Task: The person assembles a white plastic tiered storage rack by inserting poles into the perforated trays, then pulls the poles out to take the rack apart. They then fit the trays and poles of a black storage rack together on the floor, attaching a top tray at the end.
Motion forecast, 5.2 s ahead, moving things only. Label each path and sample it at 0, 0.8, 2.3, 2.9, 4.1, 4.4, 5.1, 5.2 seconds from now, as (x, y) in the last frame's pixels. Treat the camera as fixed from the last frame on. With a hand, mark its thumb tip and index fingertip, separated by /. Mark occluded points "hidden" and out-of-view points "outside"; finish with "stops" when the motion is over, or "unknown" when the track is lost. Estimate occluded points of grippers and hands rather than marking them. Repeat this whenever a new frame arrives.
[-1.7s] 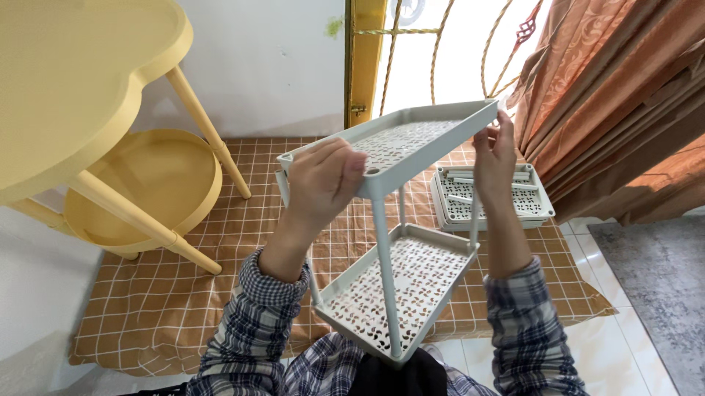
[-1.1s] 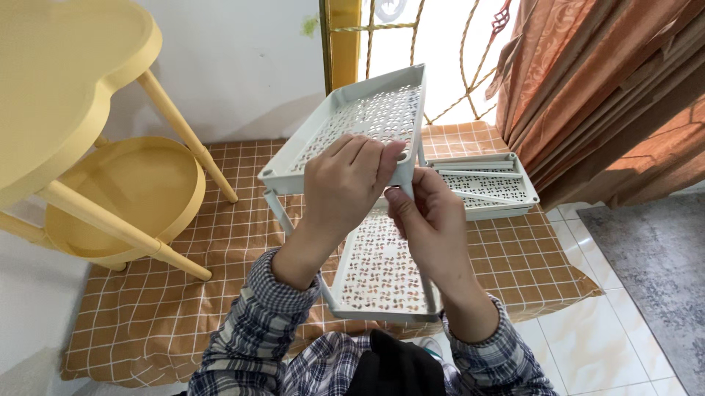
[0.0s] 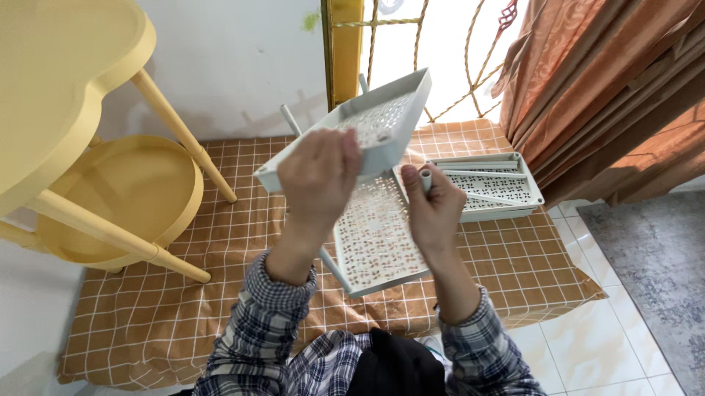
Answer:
white perforated tray: (358, 126) (319, 113) (362, 210) (344, 229) (328, 215) stops
white perforated tray: (374, 231) (356, 230) (344, 217) stops
white plastic pole: (328, 264) (394, 249) (416, 224) (416, 224) (408, 226) (406, 215) (415, 234) (418, 228)
white plastic pole: (293, 124) hidden (280, 216) stops
white plastic pole: (365, 88) hidden (290, 161) stops
white plastic pole: (426, 192) (412, 190) (399, 164) stops
left hand: (357, 131)/(346, 152) (295, 175)/(303, 193) (317, 243)/(313, 225) (310, 263)/(303, 233) (397, 248)/(386, 241) stops
right hand: (407, 166)/(416, 197) (411, 154)/(420, 170) (402, 249)/(409, 208) (383, 262)/(387, 225) (414, 224)/(419, 203) (415, 198)/(414, 178) (425, 237)/(426, 229) (431, 220)/(432, 210)

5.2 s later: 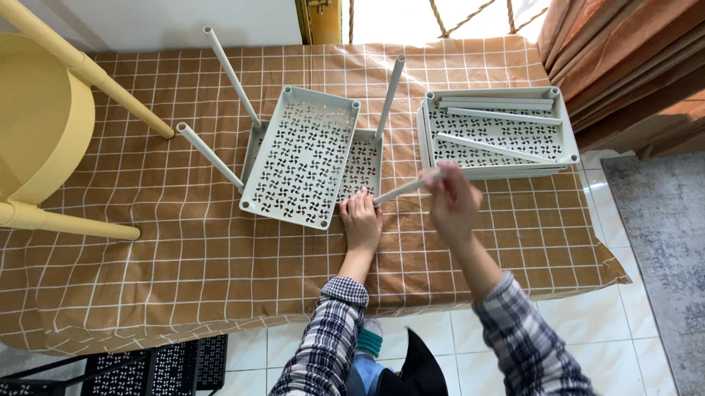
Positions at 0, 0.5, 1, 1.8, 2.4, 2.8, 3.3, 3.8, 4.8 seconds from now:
white perforated tray: (301, 157) (301, 157) (301, 157) (312, 159) (317, 160) (311, 159) stops
white plastic pole: (408, 188) (368, 178) (426, 195) (328, 173) (299, 158) (273, 166) stops
white plastic pole: (211, 157) (211, 157) (211, 157) (211, 157) (211, 157) (211, 157) (216, 168) (254, 147) (273, 141)
left hand: (382, 201)/(372, 188) (382, 203)/(370, 185) (383, 198)/(372, 185) (291, 207)/(287, 191) (302, 223)/(293, 208) (280, 214)/(265, 199) (305, 197)/(281, 168) stops
right hand: (430, 172)/(432, 161) (358, 159)/(349, 148) (453, 192)/(466, 182) (349, 215)/(352, 199) (313, 210)/(316, 197) (312, 197)/(312, 180) (251, 163)/(238, 133) (287, 124)/(270, 99) (298, 105)/(295, 85)

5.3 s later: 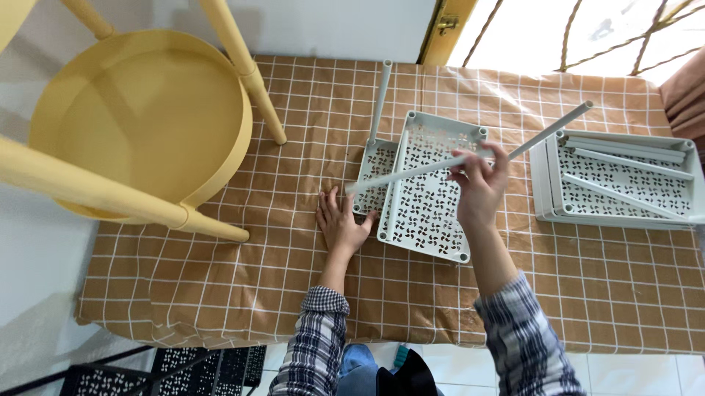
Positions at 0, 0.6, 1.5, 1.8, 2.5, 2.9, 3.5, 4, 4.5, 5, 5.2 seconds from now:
white plastic pole: (416, 173) (437, 184) (406, 183) stops
white plastic pole: (380, 102) (380, 102) (380, 102) (380, 102) (385, 106) (386, 133) (382, 101) (426, 127) (423, 180) (416, 173) (413, 173)
left hand: (379, 210)/(357, 176) (376, 217)/(353, 187) (381, 162)/(371, 136) (379, 166)/(374, 152) (382, 176)/(375, 165) (379, 174)/(376, 163) (382, 171)/(375, 160) (381, 168)/(372, 148) (398, 184)/(416, 195) (416, 205)/(408, 186) (407, 207)/(403, 188)
right hand: (472, 153)/(480, 143) (430, 236)/(437, 226) (399, 180)/(403, 153) (374, 130)/(393, 85) (394, 89)/(399, 71) (398, 154)/(398, 142) (391, 81)/(399, 60) (458, 148)/(488, 144) (437, 249)/(442, 255) (405, 236)/(411, 229) (399, 238)/(407, 225)

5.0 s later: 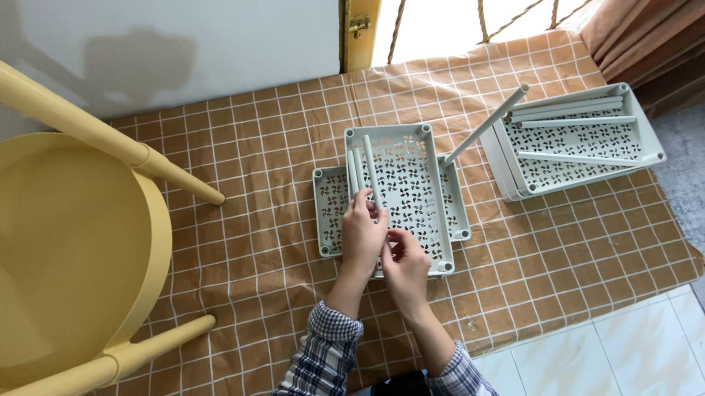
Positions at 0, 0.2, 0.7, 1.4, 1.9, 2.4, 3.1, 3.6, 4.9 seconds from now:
white plastic pole: (373, 185) (370, 184) (369, 205) stops
white plastic pole: (485, 125) (485, 125) (485, 125) (465, 132) (426, 130) (466, 136) (482, 153) (491, 163) (372, 208)
left hand: (384, 210)/(371, 193) (377, 213)/(367, 195) (432, 200)/(425, 182) (420, 180)/(394, 152) (414, 182)/(392, 152) (416, 179)/(393, 151) (416, 164)/(389, 153) (431, 174)/(395, 155) (362, 202)/(352, 185)
right hand: (384, 244)/(387, 234) (377, 248)/(382, 233) (475, 170)/(491, 142) (437, 135)/(465, 104) (400, 107)/(401, 89) (462, 126)/(482, 109) (395, 174)/(378, 174) (545, 177)/(553, 172) (401, 234)/(410, 215)

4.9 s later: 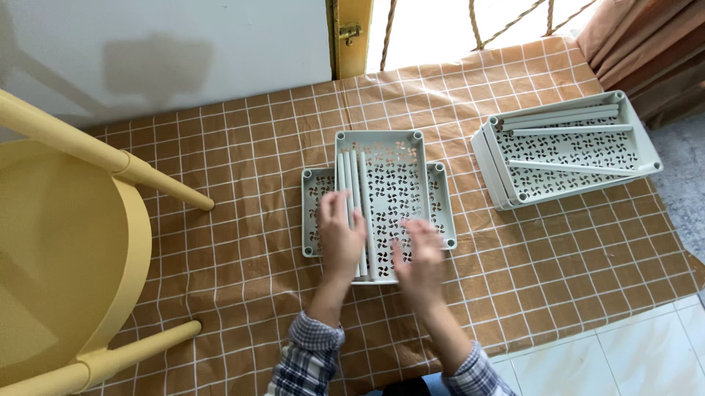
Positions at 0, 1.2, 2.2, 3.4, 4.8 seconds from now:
white perforated tray: (382, 206) (514, 184) (560, 153) (577, 135) (577, 135)
white perforated tray: (378, 209) (378, 209) (378, 209) (378, 209) (415, 196)
white plastic pole: (343, 209) (464, 214) (569, 191) (586, 172) (586, 172)
white plastic pole: (349, 209) (473, 210) (568, 184) (585, 165) (585, 165)
white plastic pole: (357, 211) (481, 208) (567, 176) (584, 158) (584, 158)
white plastic pole: (367, 215) (465, 200) (544, 173) (582, 151) (582, 151)
left hand: (357, 208)/(347, 191) (418, 187)/(422, 179) (426, 174)/(420, 172) (406, 197)/(394, 190) (312, 211)/(307, 198)
right hand: (395, 241)/(404, 222) (599, 252)/(560, 222) (590, 165)/(587, 148) (502, 192)/(495, 176) (495, 194)/(495, 173)

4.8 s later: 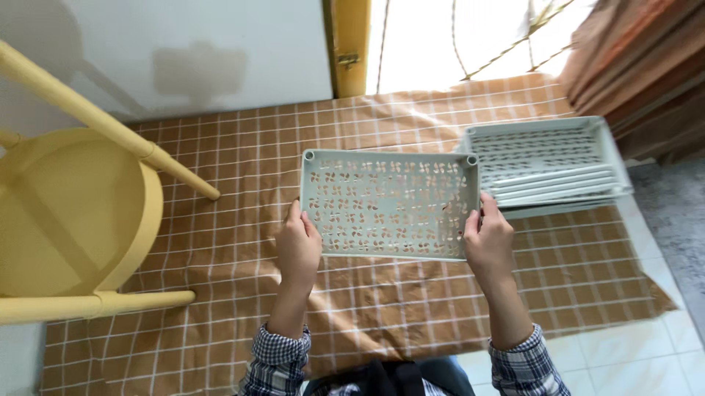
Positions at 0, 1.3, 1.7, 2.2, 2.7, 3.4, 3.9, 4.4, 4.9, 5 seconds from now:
white perforated tray: (390, 205) (503, 172) (497, 175) (498, 171) (517, 174) (519, 176) (514, 173) (548, 146) (548, 146) hidden
stack of white trays with poles: (540, 174) (540, 174) (529, 176) (522, 172) (528, 173) (521, 178) (513, 180) (527, 157) stops
left hand: (305, 211)/(302, 200) (418, 191)/(414, 183) (394, 192)/(406, 181) (405, 167)/(422, 165) (434, 115)/(441, 126) (461, 176)/(437, 171) (460, 181)/(458, 168) (432, 192)/(414, 169) (266, 375)/(242, 327) outside/(198, 376)
right hand: (475, 212)/(477, 193) (555, 167)/(552, 152) (565, 166)/(528, 169) (570, 191)/(533, 186) (555, 251)/(532, 232) (565, 178)/(562, 166) (541, 177)/(507, 192) (539, 173)/(542, 143) (343, 330)/(323, 306) (312, 364)/(290, 341)

